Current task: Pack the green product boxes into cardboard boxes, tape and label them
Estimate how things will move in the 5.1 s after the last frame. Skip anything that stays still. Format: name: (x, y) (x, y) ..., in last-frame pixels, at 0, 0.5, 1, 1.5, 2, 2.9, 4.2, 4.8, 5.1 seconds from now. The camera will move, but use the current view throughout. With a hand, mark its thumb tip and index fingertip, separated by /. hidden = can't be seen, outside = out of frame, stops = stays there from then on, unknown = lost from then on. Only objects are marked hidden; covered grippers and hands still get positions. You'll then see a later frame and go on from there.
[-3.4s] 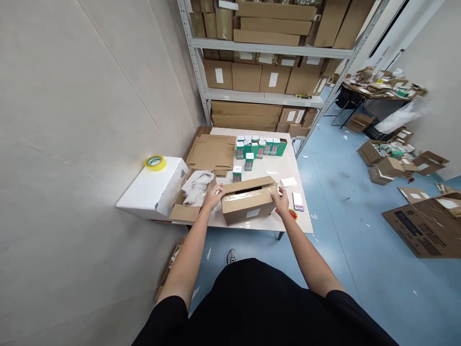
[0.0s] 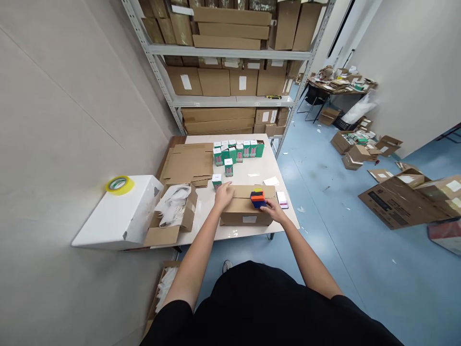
left hand: (234, 189)/(232, 182) (254, 191)/(252, 191) (257, 189)/(267, 185) (261, 191)/(267, 189) (260, 190)/(261, 188) (258, 188)/(266, 184) (259, 193)/(265, 189) (242, 181)/(244, 179) (230, 179)/(234, 175)
right hand: (260, 207)/(257, 202) (260, 210)/(258, 205) (260, 212)/(258, 208) (261, 213)/(258, 208) (261, 213)/(258, 209) (261, 213)/(258, 208) (262, 215)/(259, 211) (262, 213)/(259, 208) (259, 207)/(257, 200)

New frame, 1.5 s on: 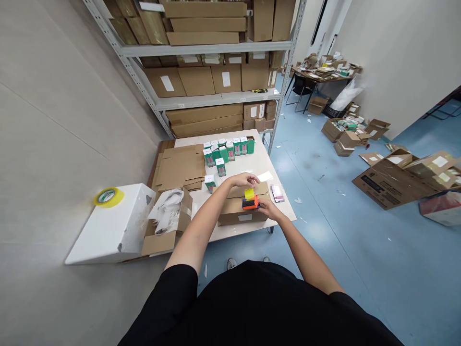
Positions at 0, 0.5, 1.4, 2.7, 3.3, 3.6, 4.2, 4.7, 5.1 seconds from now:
orange and blue tape dispenser: (250, 201) (250, 200) (252, 199) (252, 201) (250, 199) (248, 197) (233, 195) (229, 195) (229, 194)
left hand: (252, 188)/(258, 185) (251, 187)/(253, 185) (249, 186)/(257, 181) (251, 190)/(257, 185) (231, 180)/(234, 178) (220, 180)/(223, 175) (205, 194)/(205, 189) (207, 200)/(205, 192) (217, 202)/(211, 194)
right hand: (254, 210)/(251, 206) (254, 210)/(252, 206) (255, 210)/(252, 205) (255, 212)/(253, 208) (255, 210)/(253, 205) (252, 204)/(249, 197) (233, 195)/(239, 195) (228, 195)/(235, 192) (227, 193)/(235, 192)

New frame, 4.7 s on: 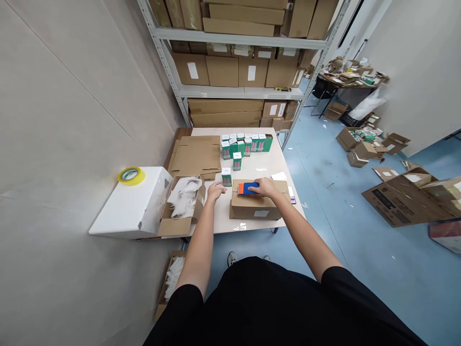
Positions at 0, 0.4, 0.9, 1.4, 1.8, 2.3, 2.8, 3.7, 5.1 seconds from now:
cardboard box with white label: (259, 202) (259, 201) (258, 203) (269, 199) (270, 199) (270, 201) (266, 202) (257, 203) (264, 199)
orange and blue tape dispenser: (249, 189) (249, 188) (249, 189) (259, 184) (260, 184) (260, 186) (260, 189) (268, 193) (300, 207)
left hand: (225, 191)/(223, 183) (234, 194)/(228, 186) (242, 203)/(240, 186) (245, 199)/(236, 183) (248, 206)/(250, 179) (247, 205)/(254, 180) (246, 208)/(255, 184) (239, 212)/(244, 188) (236, 211)/(241, 188)
right hand: (249, 188)/(255, 188) (249, 187)/(255, 187) (246, 188)/(254, 186) (259, 184)/(264, 184) (259, 185)/(263, 185) (259, 187)/(263, 187) (261, 189)/(266, 190) (267, 194)/(272, 191) (300, 212)/(299, 207)

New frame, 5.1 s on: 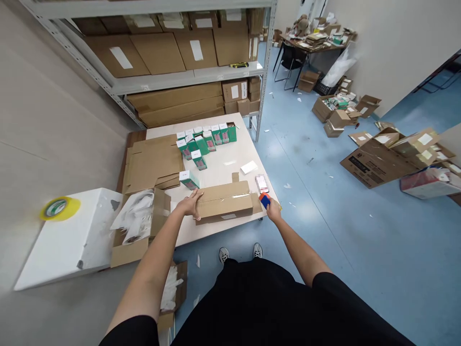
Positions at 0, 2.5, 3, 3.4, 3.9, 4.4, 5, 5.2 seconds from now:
cardboard box with white label: (225, 203) (230, 207) (232, 197) (224, 198) (224, 202) stops
left hand: (198, 221)/(203, 193) (214, 219)/(209, 216) (212, 214)/(204, 203) (210, 214)/(197, 206) (206, 200)/(203, 196) (201, 207)/(199, 210) (214, 221)/(207, 217) (213, 222)/(207, 218)
right hand: (270, 205)/(269, 199) (254, 210)/(253, 203) (257, 195)/(260, 188) unknown

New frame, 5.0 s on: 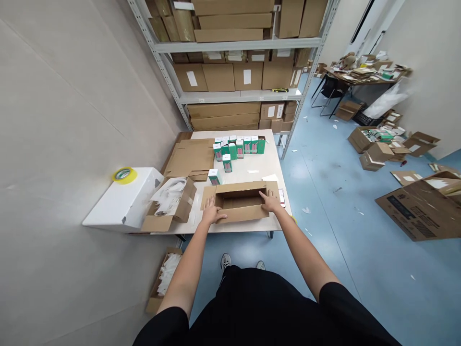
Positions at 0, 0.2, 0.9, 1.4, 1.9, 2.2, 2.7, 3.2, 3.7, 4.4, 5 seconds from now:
cardboard box with white label: (241, 203) (241, 204) (241, 196) (241, 200) (242, 199) (234, 201) (219, 203) (216, 207) (216, 205) (240, 203) (245, 198)
white packing sheet: (170, 193) (170, 193) (170, 193) (170, 193) (170, 193) (170, 193) (165, 196) (166, 191) (165, 174) (229, 209) (239, 200)
left hand: (228, 217)/(222, 212) (227, 218)/(222, 213) (225, 212)/(221, 213) (226, 211)/(221, 213) (226, 217)/(222, 213) (219, 221)/(215, 217) (201, 229)/(197, 225) (201, 229)/(197, 225) (200, 229)/(196, 225) (221, 222)/(217, 211) (227, 216)/(224, 213)
right hand: (261, 206)/(259, 193) (256, 200)/(257, 188) (254, 186)/(256, 179) (253, 185)/(256, 185) (251, 190)/(251, 182) (231, 190)/(231, 180) (173, 193)/(167, 186) (166, 178)/(165, 181) (177, 160)/(179, 162) (244, 206)/(239, 201) (248, 208)/(249, 206)

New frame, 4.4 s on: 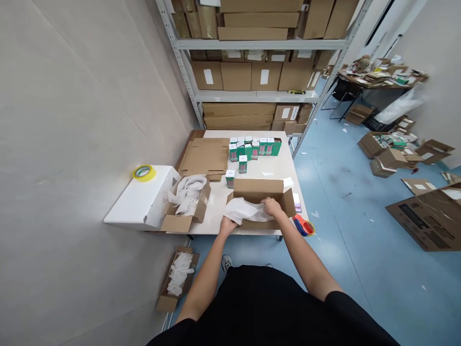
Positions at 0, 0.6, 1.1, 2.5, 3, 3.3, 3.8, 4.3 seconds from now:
cardboard box with white label: (259, 205) (265, 200) (269, 200) (267, 199) (267, 199) (267, 199) (269, 206) (266, 200)
white packing sheet: (246, 210) (256, 201) (258, 207) (258, 207) (258, 207) (258, 207) (258, 207) hidden
green product box: (230, 179) (230, 179) (230, 179) (219, 169) (230, 165) (257, 181) (268, 211) (268, 211)
left hand: (241, 223)/(235, 212) (248, 218)/(243, 214) (250, 215)/(246, 209) (215, 170)/(213, 166) (216, 168)/(217, 163) (243, 184)/(242, 178) (258, 220)/(253, 210) (253, 211)/(248, 210)
right hand: (265, 208)/(259, 203) (270, 211)/(269, 209) (265, 193)/(265, 185) (229, 168)/(231, 165) (244, 166)/(243, 162) unknown

